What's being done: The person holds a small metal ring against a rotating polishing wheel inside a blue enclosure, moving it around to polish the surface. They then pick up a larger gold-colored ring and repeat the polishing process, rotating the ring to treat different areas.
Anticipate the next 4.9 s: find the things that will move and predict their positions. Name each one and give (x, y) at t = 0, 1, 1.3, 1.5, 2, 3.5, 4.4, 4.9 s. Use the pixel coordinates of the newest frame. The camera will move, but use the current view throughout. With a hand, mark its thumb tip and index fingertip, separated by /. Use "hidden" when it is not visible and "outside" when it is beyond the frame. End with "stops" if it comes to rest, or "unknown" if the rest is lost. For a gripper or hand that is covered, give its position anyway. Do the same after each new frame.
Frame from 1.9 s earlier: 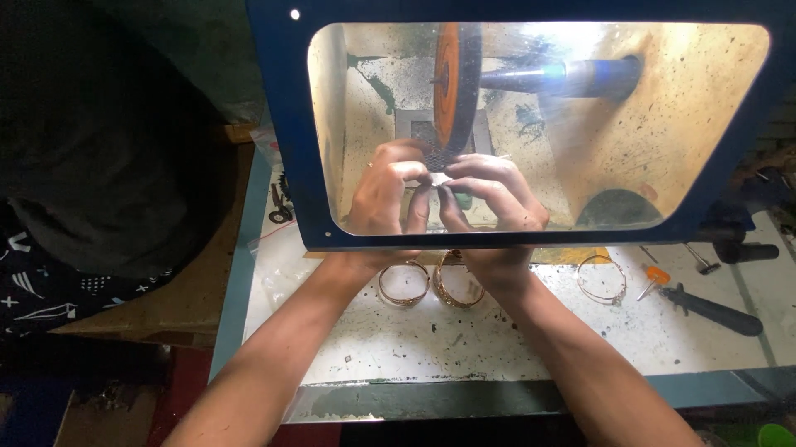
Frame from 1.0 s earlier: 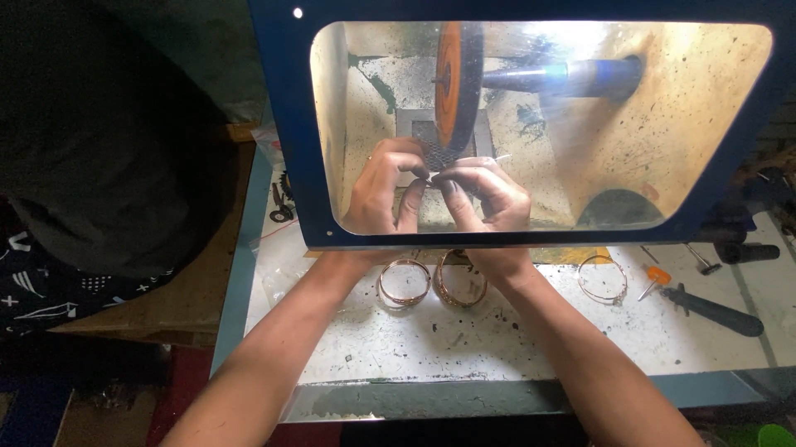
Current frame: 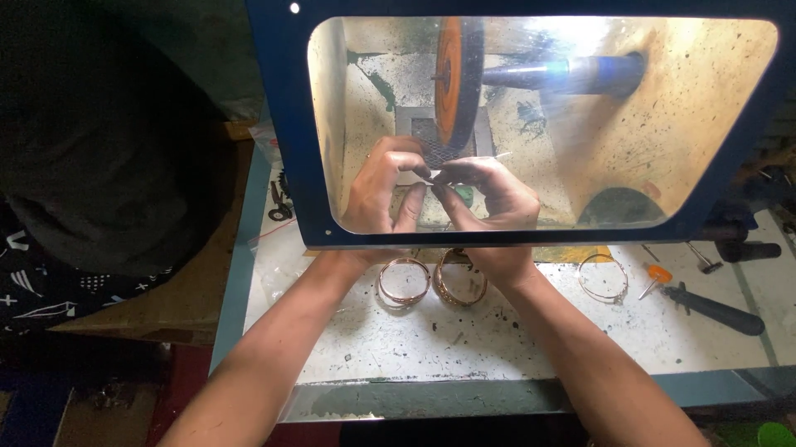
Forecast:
thin metal ring: (428, 181) (429, 189) (439, 208) (500, 216) hidden (591, 282) stops
ornate gold bangle: (460, 279) (460, 279) (460, 279) (460, 279) (460, 279) (440, 172) (432, 164) (430, 173)
left hand: (424, 176)/(428, 176) (418, 169)/(420, 170) (391, 156)/(402, 160) (384, 159)/(403, 159) (384, 161)/(400, 153) (436, 149)/(435, 141) (416, 146)/(414, 133) (418, 157)/(417, 145)
right hand: (436, 182)/(445, 163) (426, 190)/(424, 183) (449, 210)/(444, 204) (482, 249)/(487, 239) (546, 317)/(551, 285) (459, 158)/(453, 159) (460, 157)/(465, 162) (462, 157)/(450, 169)

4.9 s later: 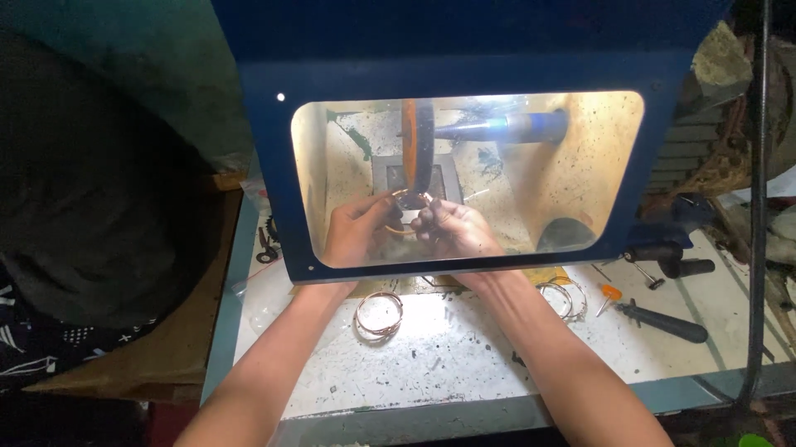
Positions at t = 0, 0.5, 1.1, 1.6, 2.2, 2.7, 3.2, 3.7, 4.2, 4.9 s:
left hand: (392, 199)/(391, 189) (391, 198)/(389, 184) (401, 196)/(396, 180) (399, 200)/(396, 184) (391, 203)/(398, 194) (390, 201)/(401, 189) (392, 202)/(400, 189) (404, 213)/(405, 182) (400, 208)/(397, 183) (384, 200)/(389, 188)
right hand: (430, 198)/(421, 208) (411, 201)/(398, 197) (417, 211)/(404, 205) (423, 207)/(411, 198) (435, 202)/(423, 195) (426, 194)/(415, 204) (426, 194)/(421, 197) (430, 184)/(418, 199) (429, 192)/(426, 206) (430, 195)/(414, 199)

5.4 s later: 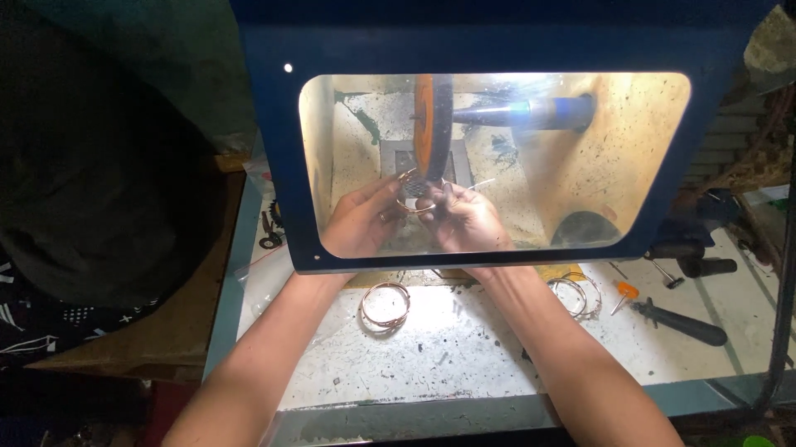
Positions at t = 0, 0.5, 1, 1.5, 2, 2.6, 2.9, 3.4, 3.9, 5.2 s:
ornate gold bangle: (419, 192) (415, 195) (421, 204) (407, 201) (412, 197) (418, 205) (417, 207) (417, 207) (416, 199) (404, 205)
left hand: (399, 189)/(402, 176) (403, 190)/(403, 173) (408, 195)/(410, 173) (388, 178)/(394, 170) (397, 185)/(403, 163) (413, 196)/(402, 181) (416, 196)/(406, 185) (411, 197)/(407, 188) (401, 195)/(403, 180) (400, 188)/(397, 164)
right hand: (439, 181)/(430, 182) (428, 188)/(418, 183) (444, 186)/(427, 184) (432, 205)/(419, 187) (436, 196)/(419, 184) (411, 219)/(408, 192) (408, 217)/(405, 179) (412, 216)/(413, 180) (432, 195)/(423, 185) (421, 194)/(406, 192)

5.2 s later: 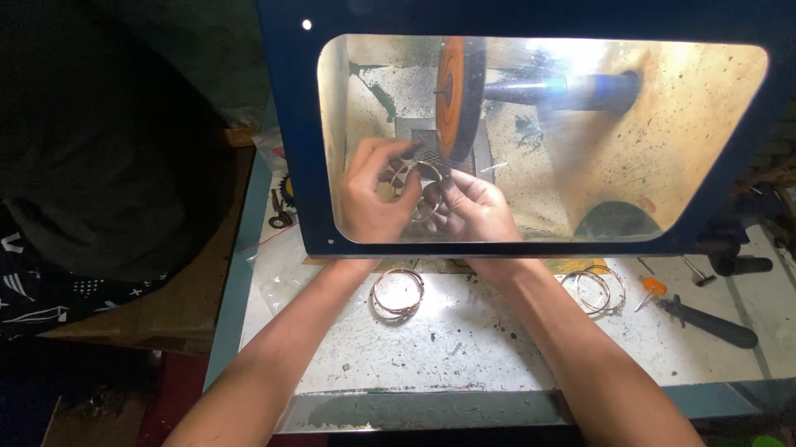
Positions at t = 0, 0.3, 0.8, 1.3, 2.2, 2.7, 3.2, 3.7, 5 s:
ornate gold bangle: (420, 190) (429, 193) (424, 191) (423, 191) (421, 193) (424, 194) (434, 186) (423, 184) (436, 186)
left hand: (416, 172)/(415, 145) (428, 176)/(431, 154) (427, 169)/(424, 143) (419, 164)/(414, 155) (422, 167)/(415, 151) (424, 165)/(417, 148) (423, 168)/(421, 155) (411, 165)/(410, 150) (424, 159)/(434, 160)
right hand: (439, 179)/(423, 176) (443, 186)/(425, 181) (442, 181)/(426, 178) (444, 182)/(430, 173) (439, 182)/(429, 169) (448, 183)/(435, 168) (459, 170)/(444, 176) (446, 174)/(432, 173) (449, 173)/(434, 164)

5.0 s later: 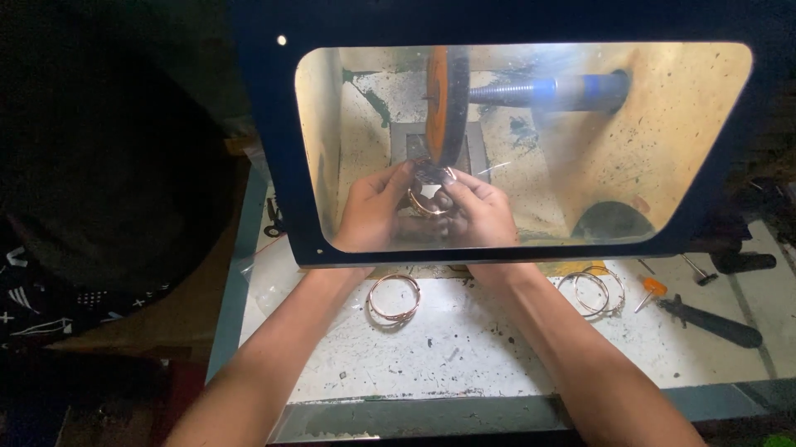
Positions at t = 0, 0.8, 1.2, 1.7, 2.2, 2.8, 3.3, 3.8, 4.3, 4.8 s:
left hand: (416, 165)/(428, 165) (417, 173)/(412, 158) (409, 174)/(409, 161) (405, 175)/(402, 153) (423, 171)/(418, 150) (418, 167)/(413, 148) (415, 170)/(414, 155) (420, 174)/(417, 162) (422, 173)/(417, 160) (419, 168)/(409, 159)
right hand: (442, 178)/(428, 169) (428, 191)/(424, 169) (420, 198)/(410, 179) (444, 185)/(429, 173) (455, 181)/(441, 165) (455, 178)/(440, 163) (444, 183)/(434, 166) (441, 190)/(433, 172) (438, 187)/(424, 167) (440, 197)/(437, 178)

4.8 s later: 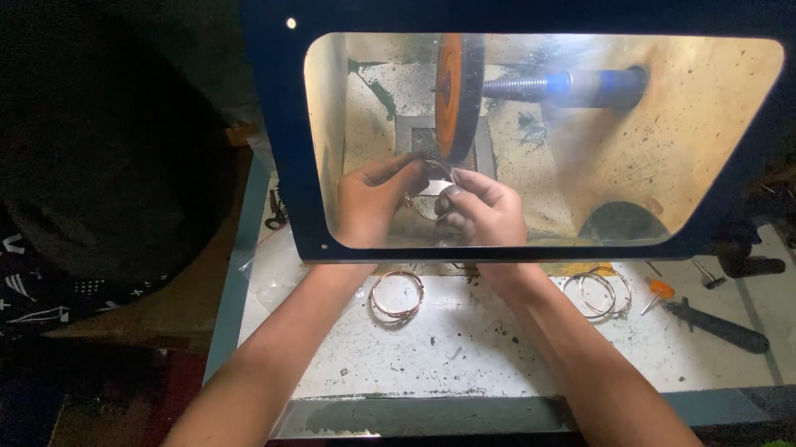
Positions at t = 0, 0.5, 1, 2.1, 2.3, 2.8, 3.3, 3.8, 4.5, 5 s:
ornate gold bangle: (430, 190) (440, 180) (439, 184) (447, 178) (441, 180) (440, 178) (445, 189) (436, 190) (440, 180) (439, 182)
right hand: (448, 192)/(445, 173) (462, 177)/(446, 161) (463, 186)/(450, 168) (470, 163)/(456, 167) (461, 168)/(451, 173) (459, 168)/(451, 176) (469, 175)/(443, 173) (458, 172)/(449, 189) (468, 168)/(448, 175) (467, 169)/(449, 178)

